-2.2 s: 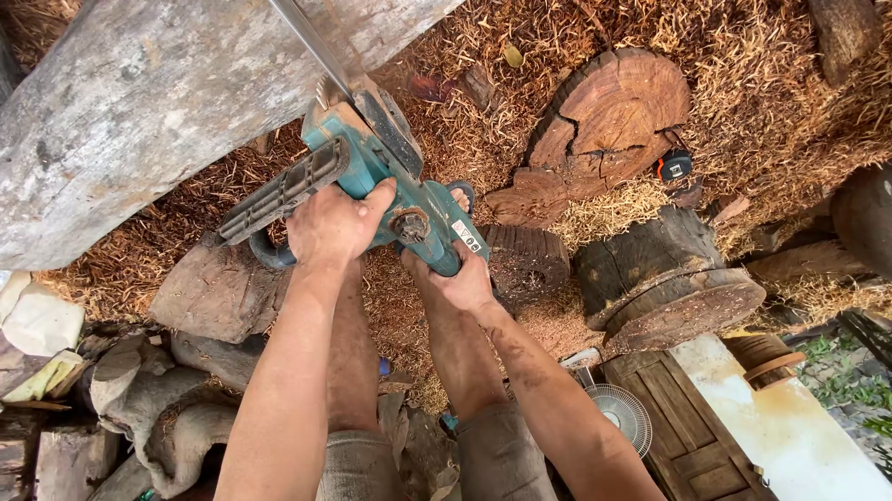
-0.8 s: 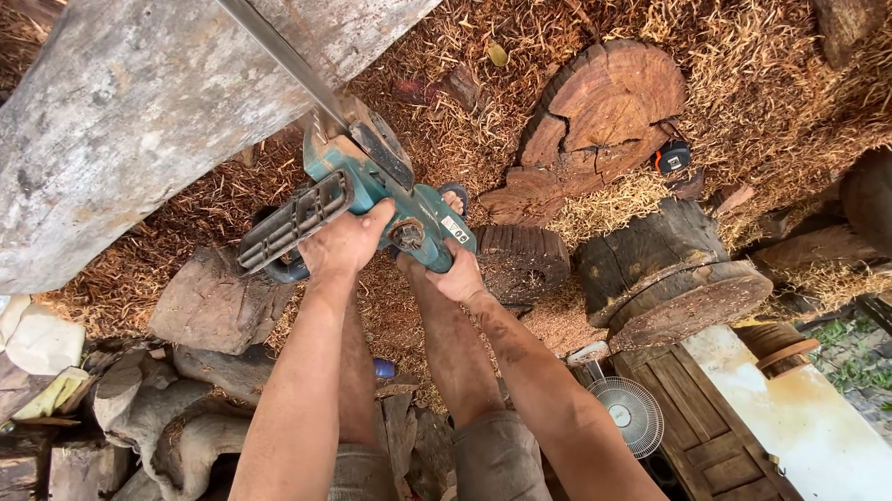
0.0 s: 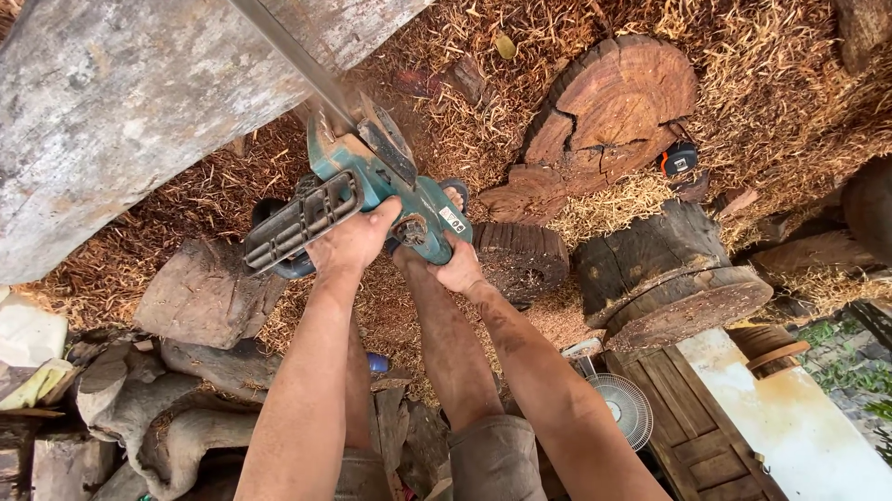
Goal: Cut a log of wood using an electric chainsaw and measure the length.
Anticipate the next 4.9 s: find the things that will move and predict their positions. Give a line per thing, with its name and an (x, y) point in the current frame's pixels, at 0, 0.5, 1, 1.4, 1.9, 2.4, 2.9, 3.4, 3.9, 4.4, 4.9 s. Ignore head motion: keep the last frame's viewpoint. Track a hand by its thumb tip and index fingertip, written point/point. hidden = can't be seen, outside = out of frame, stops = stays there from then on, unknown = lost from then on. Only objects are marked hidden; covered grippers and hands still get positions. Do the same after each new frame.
left hand: (396, 205)/(365, 202) (395, 207)/(360, 195) (385, 193)/(350, 207) (377, 184)/(342, 205) (372, 175)/(338, 202) (367, 174)/(332, 199) (354, 163)/(308, 186) (369, 172)/(330, 189) (388, 183)/(350, 189) (382, 180)/(348, 194) (376, 178)/(344, 198)
right hand: (415, 269)/(428, 237) (422, 269)/(432, 241) (432, 283)/(440, 257) (432, 291)/(440, 261) (432, 297)/(444, 264) (434, 303)/(448, 266) (417, 309)/(442, 285) (421, 291)/(440, 263) (425, 272)/(438, 245) (428, 280)/(438, 251) (427, 293)/(443, 258)

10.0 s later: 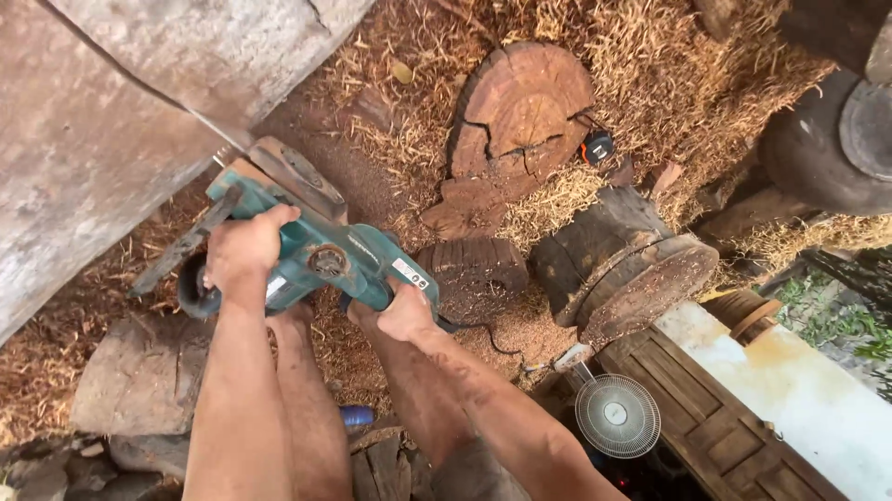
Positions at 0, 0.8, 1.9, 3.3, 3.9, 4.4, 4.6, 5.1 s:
left hand: (295, 211)/(260, 233) (306, 205)/(264, 228) (287, 201)/(269, 226) (304, 205)/(269, 230) (303, 203)/(269, 224) (301, 201)/(270, 221) (299, 202)/(265, 222) (298, 197)/(283, 223)

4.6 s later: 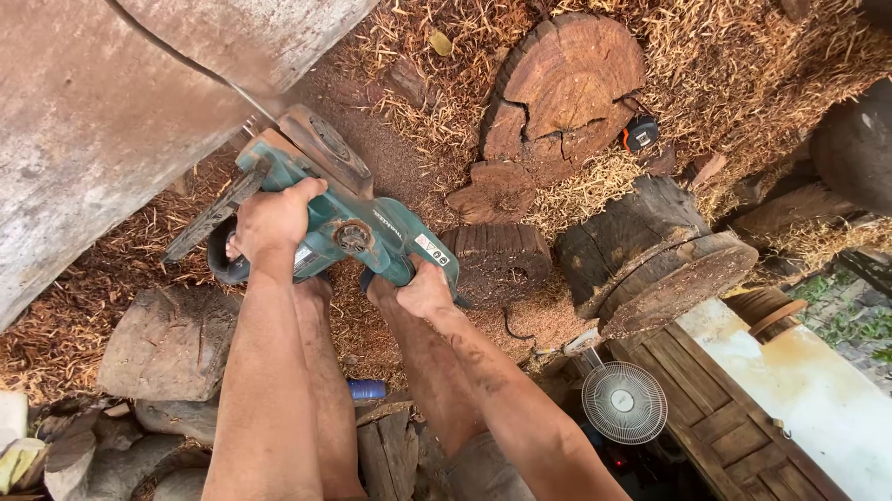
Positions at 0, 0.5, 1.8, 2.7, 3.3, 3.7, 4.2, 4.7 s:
left hand: (322, 186)/(287, 205) (321, 182)/(305, 207) (324, 181)/(291, 198) (326, 178)/(293, 191) (321, 176)/(292, 195) (322, 172)/(303, 198) (322, 170)/(303, 197) (322, 175)/(295, 190)
right hand: (402, 288)/(402, 260) (402, 289)/(404, 267) (393, 274)/(400, 248) (400, 281)/(402, 252) (394, 271)/(399, 244) stops

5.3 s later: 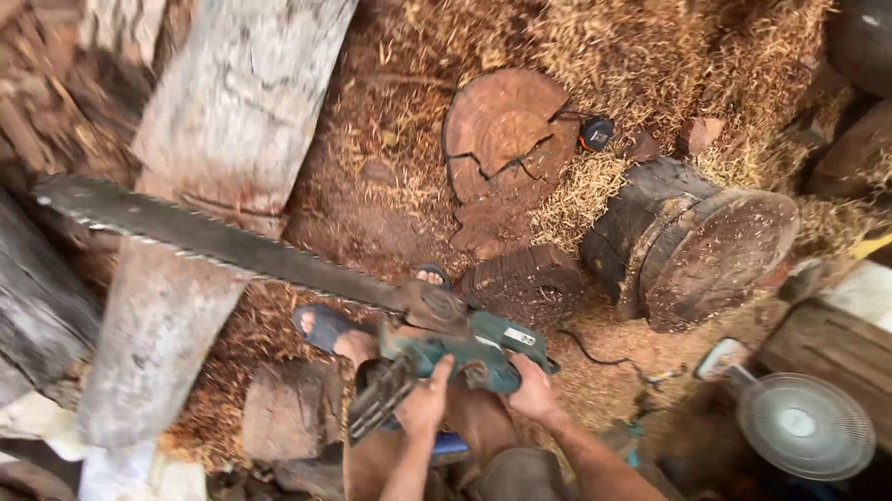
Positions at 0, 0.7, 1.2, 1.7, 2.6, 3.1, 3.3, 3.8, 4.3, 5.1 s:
teal electric chainsaw: (429, 334) (537, 209) (532, 239) stops
weathered gray log section: (170, 320) (170, 320) (170, 320) (210, 264) outside outside outside outside outside (282, 386)
left hand: (445, 353)/(413, 364) (533, 255)/(518, 219) (239, 302)/(234, 308) (139, 159)/(161, 180) outside outside outside outside (354, 490)/(406, 493) (395, 314)/(436, 298)
right hand: (501, 385)/(506, 362) (533, 299)/(546, 296) (445, 264)/(434, 277) (317, 203)/(297, 198) outside outside outside outside outside/(256, 487) (225, 368)/(216, 330)

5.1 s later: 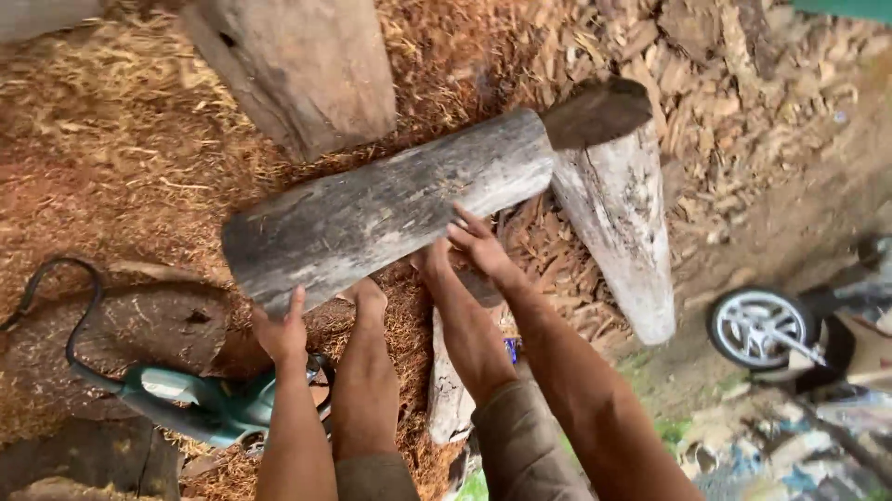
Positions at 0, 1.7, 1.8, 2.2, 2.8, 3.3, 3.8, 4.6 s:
weathered gray log section: (390, 212) (323, 320) (238, 434) outside outside outside (230, 438) (212, 294)
left hand: (298, 288)/(254, 300) (257, 334)/(252, 334) (331, 354)/(328, 334) (334, 451)/(324, 420) outside outside outside/(287, 460) (207, 426)/(218, 362)
right hand: (453, 222)/(456, 204) (475, 240)/(466, 278) (323, 401)/(346, 426) outside outside outside outside/(119, 490) (18, 350)/(102, 293)

